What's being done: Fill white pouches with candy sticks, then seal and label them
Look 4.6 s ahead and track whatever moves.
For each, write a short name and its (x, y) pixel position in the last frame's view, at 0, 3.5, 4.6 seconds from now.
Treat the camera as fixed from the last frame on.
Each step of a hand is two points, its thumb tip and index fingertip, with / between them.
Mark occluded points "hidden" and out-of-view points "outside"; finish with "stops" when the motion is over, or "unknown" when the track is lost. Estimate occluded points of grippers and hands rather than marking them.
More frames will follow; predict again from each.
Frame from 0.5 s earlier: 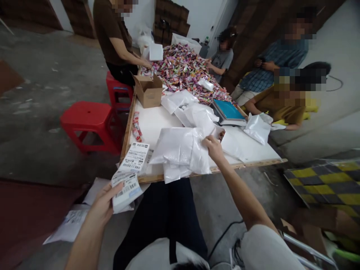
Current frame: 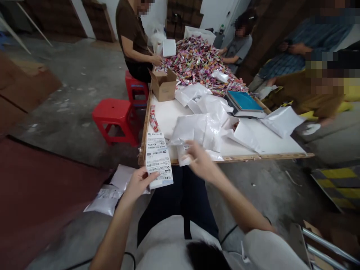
strip of shipping labels: (158, 159) (154, 150) (156, 149)
left hand: (161, 173)/(161, 169) (98, 167)/(92, 163) (155, 149)/(146, 149)
right hand: (189, 151)/(186, 140) (154, 136)/(150, 132) (221, 120)/(220, 117)

